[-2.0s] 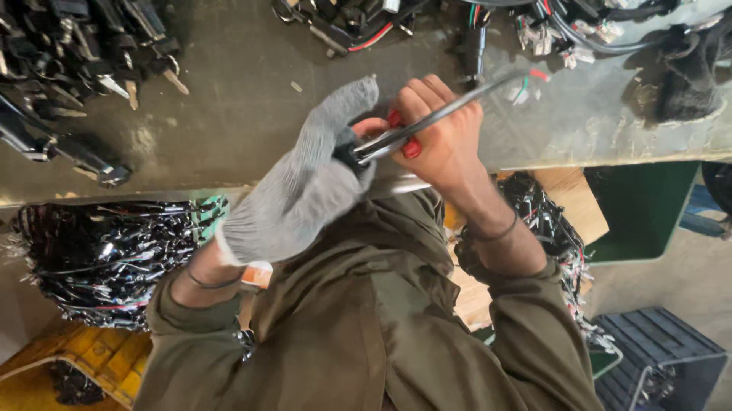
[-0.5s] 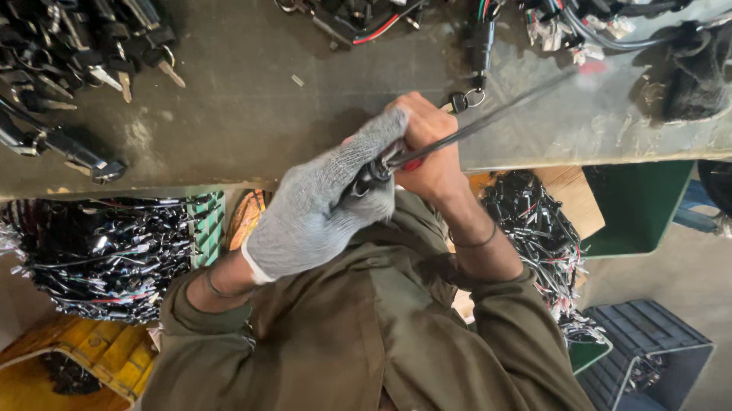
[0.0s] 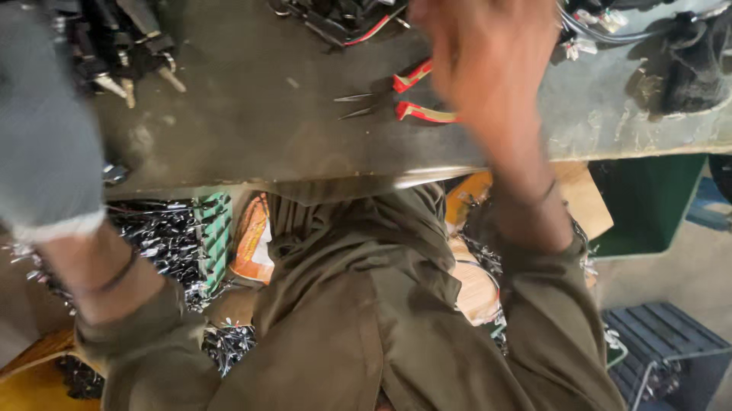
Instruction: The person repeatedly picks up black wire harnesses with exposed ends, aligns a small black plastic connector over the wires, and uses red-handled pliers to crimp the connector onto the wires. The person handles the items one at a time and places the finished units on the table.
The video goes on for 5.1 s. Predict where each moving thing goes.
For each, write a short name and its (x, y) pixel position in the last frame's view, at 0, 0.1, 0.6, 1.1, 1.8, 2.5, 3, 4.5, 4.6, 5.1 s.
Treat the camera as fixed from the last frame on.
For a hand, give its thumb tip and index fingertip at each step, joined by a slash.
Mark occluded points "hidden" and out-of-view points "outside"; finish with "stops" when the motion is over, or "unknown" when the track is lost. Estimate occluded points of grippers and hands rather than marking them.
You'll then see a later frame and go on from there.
red-handled pliers: (403, 99) (403, 99) (403, 99) (403, 99) (403, 99) (403, 99) (403, 99) (403, 99) (403, 99) (433, 71)
black wire harness with key switch: hidden hidden (416, 48) (353, 169) (340, 117) (372, 101) (357, 124) (381, 117) (387, 107) (367, 113)

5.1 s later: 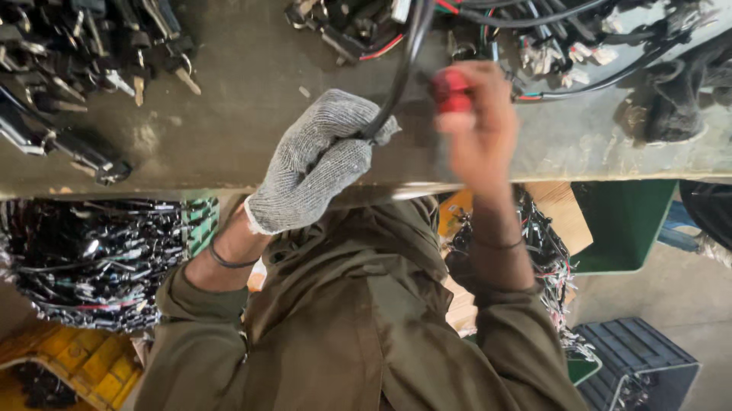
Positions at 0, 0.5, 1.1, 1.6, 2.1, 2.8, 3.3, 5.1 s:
red-handled pliers: (450, 91) (409, 142) (402, 154) (407, 162) (409, 168) (408, 110) stops
black wire harness with key switch: (375, 126) (389, 144) (372, 152) (386, 145) (386, 173) hidden hidden hidden
black wire harness with key switch: (524, 98) (524, 98) (524, 98) (524, 98) (524, 98) (524, 98) (461, 151) (378, 100)
left hand: (360, 147)/(374, 129) (358, 157)/(377, 114) (379, 176)/(357, 104) (360, 165)/(368, 119) (383, 213)/(394, 137) (223, 59)/outside (448, 198)/(459, 152) (357, 111)/(375, 78)
right hand: (416, 116)/(433, 78) (370, 139)/(404, 125) (391, 160)/(402, 131) (384, 167)/(403, 148) (365, 168)/(387, 142) (510, 112)/(531, 83) (529, 143)/(531, 113) (412, 113)/(414, 72)

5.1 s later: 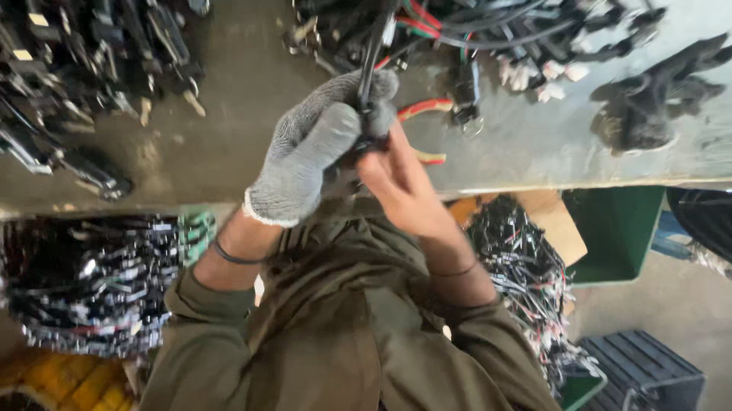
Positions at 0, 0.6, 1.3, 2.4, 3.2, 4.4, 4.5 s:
red-handled pliers: (417, 123) (417, 123) (417, 123) (417, 123) (403, 123) (399, 168) (399, 167)
black wire harness with key switch: (367, 114) (365, 165) (359, 158) (363, 217) (374, 129) (371, 165) (375, 161)
left hand: (349, 127)/(366, 96) (372, 177)/(351, 156) (375, 166)/(347, 116) (373, 232)/(386, 207) (359, 155)/(368, 135) (376, 187)/(360, 122) (370, 184)/(361, 125)
right hand: (402, 129)/(403, 91) (390, 161)/(388, 131) (382, 169)/(387, 137) (389, 228)/(354, 176) (386, 145)/(418, 116) (390, 171)/(400, 150) (393, 169)/(406, 154)

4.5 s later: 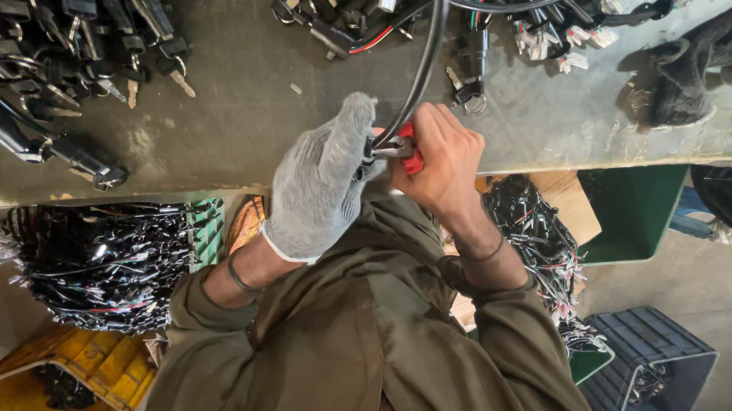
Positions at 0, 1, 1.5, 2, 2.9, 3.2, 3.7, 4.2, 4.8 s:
red-handled pliers: (404, 150) (403, 161) (431, 99) stops
black wire harness with key switch: (379, 142) (386, 165) hidden hidden hidden hidden hidden hidden hidden
black wire harness with key switch: hidden hidden hidden hidden (429, 169) (345, 123) (450, 173) (369, 115) (372, 142)
left hand: (374, 166)/(362, 104) (381, 200)/(387, 128) (93, 76)/(50, 45) (341, 76)/outside (370, 149)/(383, 131) (349, 151)/(371, 129) (457, 197)/(443, 158) (372, 141)/(390, 124) (389, 151)/(375, 123)
right hand: (399, 149)/(412, 133) (353, 151)/(374, 131) (431, 40)/(451, 11) outside (388, 201)/(362, 169) (373, 156)/(370, 141) outside/(698, 173) (395, 132)/(388, 104) (401, 142)/(397, 104)

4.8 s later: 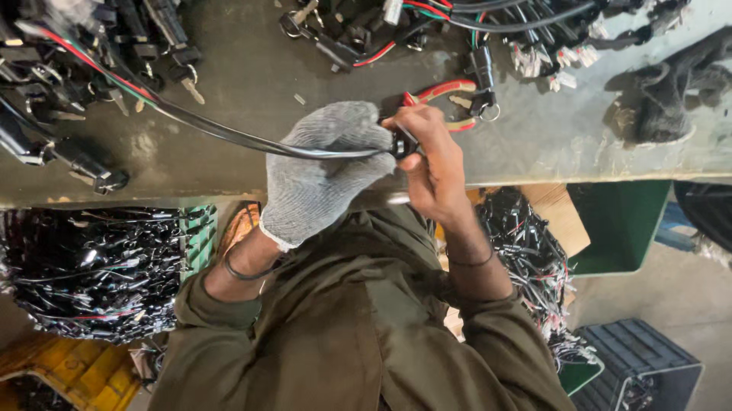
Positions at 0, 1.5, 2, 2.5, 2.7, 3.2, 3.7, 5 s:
red-handled pliers: (429, 103) (429, 103) (423, 104) (411, 151) (411, 149) (400, 152) (403, 157) (438, 113)
black wire harness with key switch: (372, 152) (386, 114) (376, 135) (381, 161) (383, 164) (369, 149) (374, 148) hidden
left hand: (387, 161)/(375, 134) (383, 149)/(395, 115) (363, 155)/(380, 133) (360, 162)/(369, 107) (372, 188)/(371, 111) (369, 176)/(357, 113) (370, 181)/(366, 106) (345, 138)/(332, 77)
right hand: (400, 152)/(396, 116) (391, 148)/(402, 122) (407, 132)/(433, 98) (368, 140)/(399, 132) (362, 139)/(402, 133) (388, 161)/(403, 143) (378, 165)/(391, 142) unknown

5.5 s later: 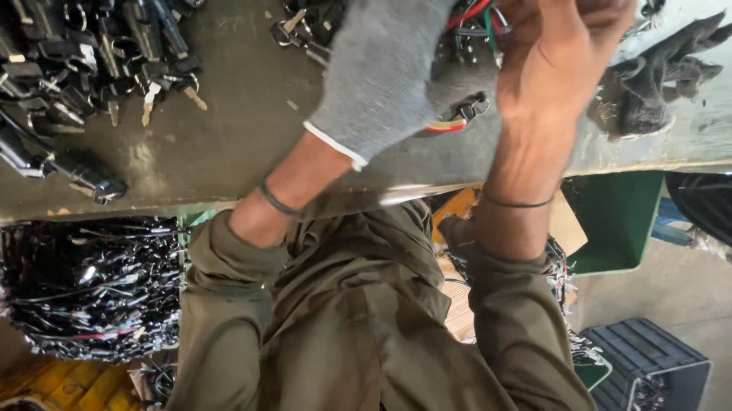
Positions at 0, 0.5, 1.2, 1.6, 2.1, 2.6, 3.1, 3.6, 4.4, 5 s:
black wire harness with key switch: (475, 17) (414, 21) (421, 30) (409, 82) (372, 187) (330, 112) (478, 213) (360, 103) (364, 138) (362, 165)
left hand: (481, 61)/outside (390, 42)/outside (399, 55)/(390, 16) (365, 114)/(368, 90) (358, 154)/(375, 125) (360, 146)/(376, 138) (459, 243)/(462, 232) (340, 107)/(363, 79) (381, 158)/(357, 96) (374, 175)/(376, 160)
right hand: outside (433, 23)/(437, 32) (426, 33)/(443, 34) (401, 78)/(430, 51) (368, 206)/(350, 184) (430, 139)/(441, 138) (674, 179)/(614, 192) (370, 142)/(367, 99) (388, 158)/(388, 125) (379, 177)/(356, 159)

